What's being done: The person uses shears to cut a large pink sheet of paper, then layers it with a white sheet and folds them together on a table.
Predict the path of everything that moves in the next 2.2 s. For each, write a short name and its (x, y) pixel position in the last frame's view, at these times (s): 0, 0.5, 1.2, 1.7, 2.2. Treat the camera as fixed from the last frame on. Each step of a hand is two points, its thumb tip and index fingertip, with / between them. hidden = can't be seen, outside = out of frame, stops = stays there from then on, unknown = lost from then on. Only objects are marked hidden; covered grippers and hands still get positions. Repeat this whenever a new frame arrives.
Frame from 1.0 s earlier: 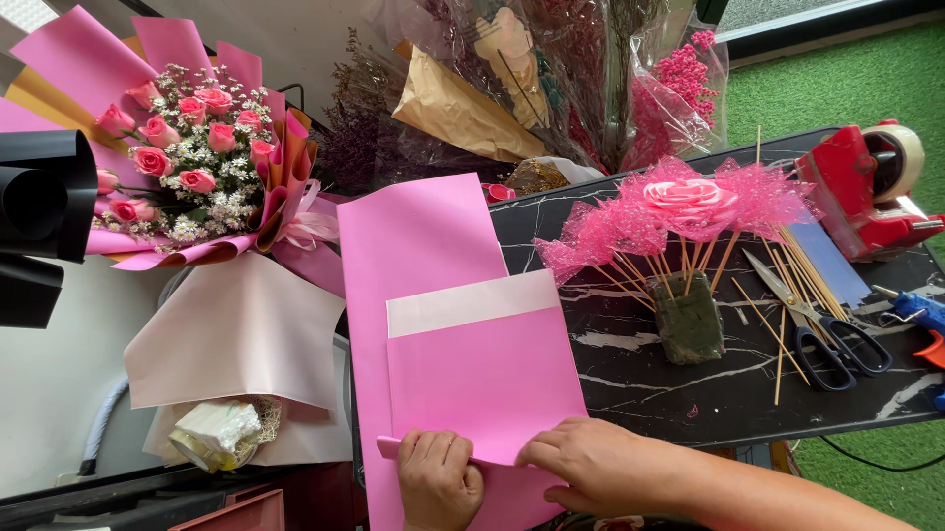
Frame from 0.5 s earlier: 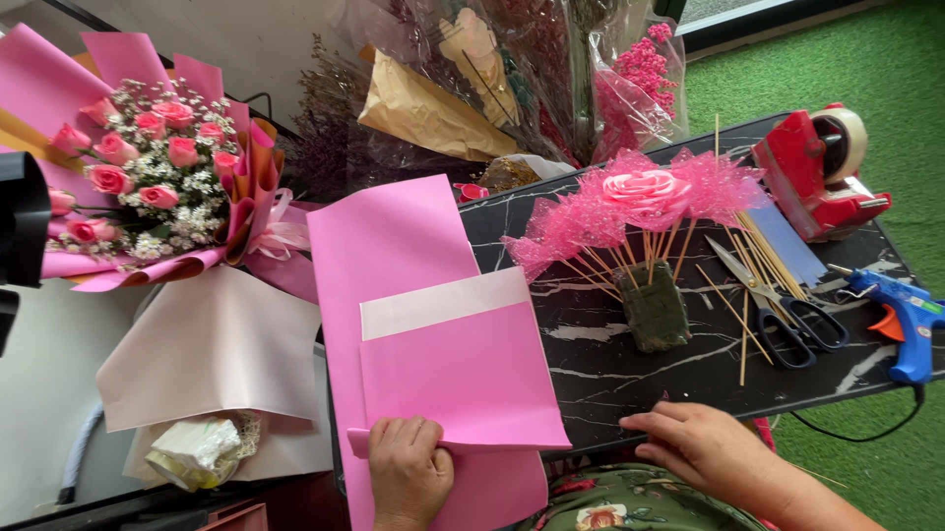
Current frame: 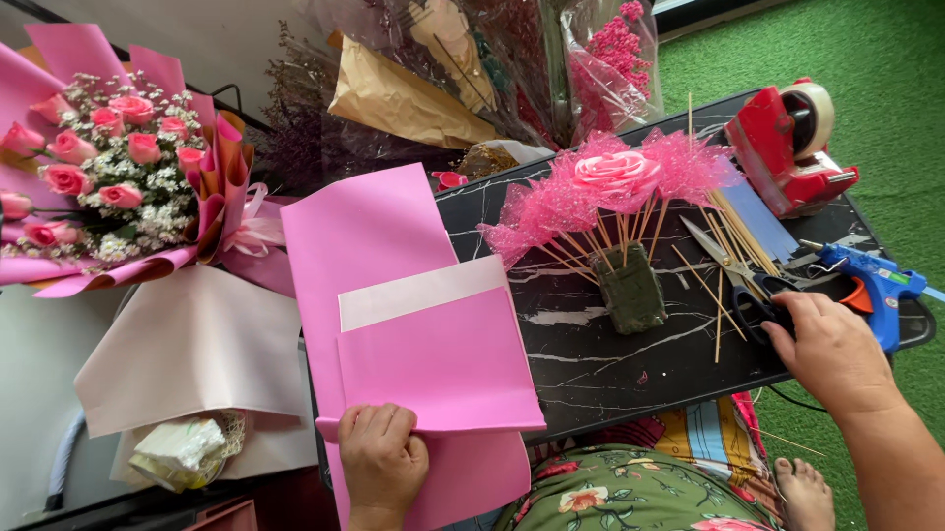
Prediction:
scissors with dark blue handles: (744, 277) (800, 303) (624, 464) (603, 445) (583, 440)
left hand: (397, 439)/(409, 435) (377, 434)/(392, 427) (343, 420)/(360, 420) (344, 417)/(364, 417) (357, 410)/(377, 413)
right hand: (768, 326)/(779, 295) (805, 322)/(795, 309) (665, 514)/(622, 460) (652, 499)/(613, 440) (644, 473)/(607, 440)

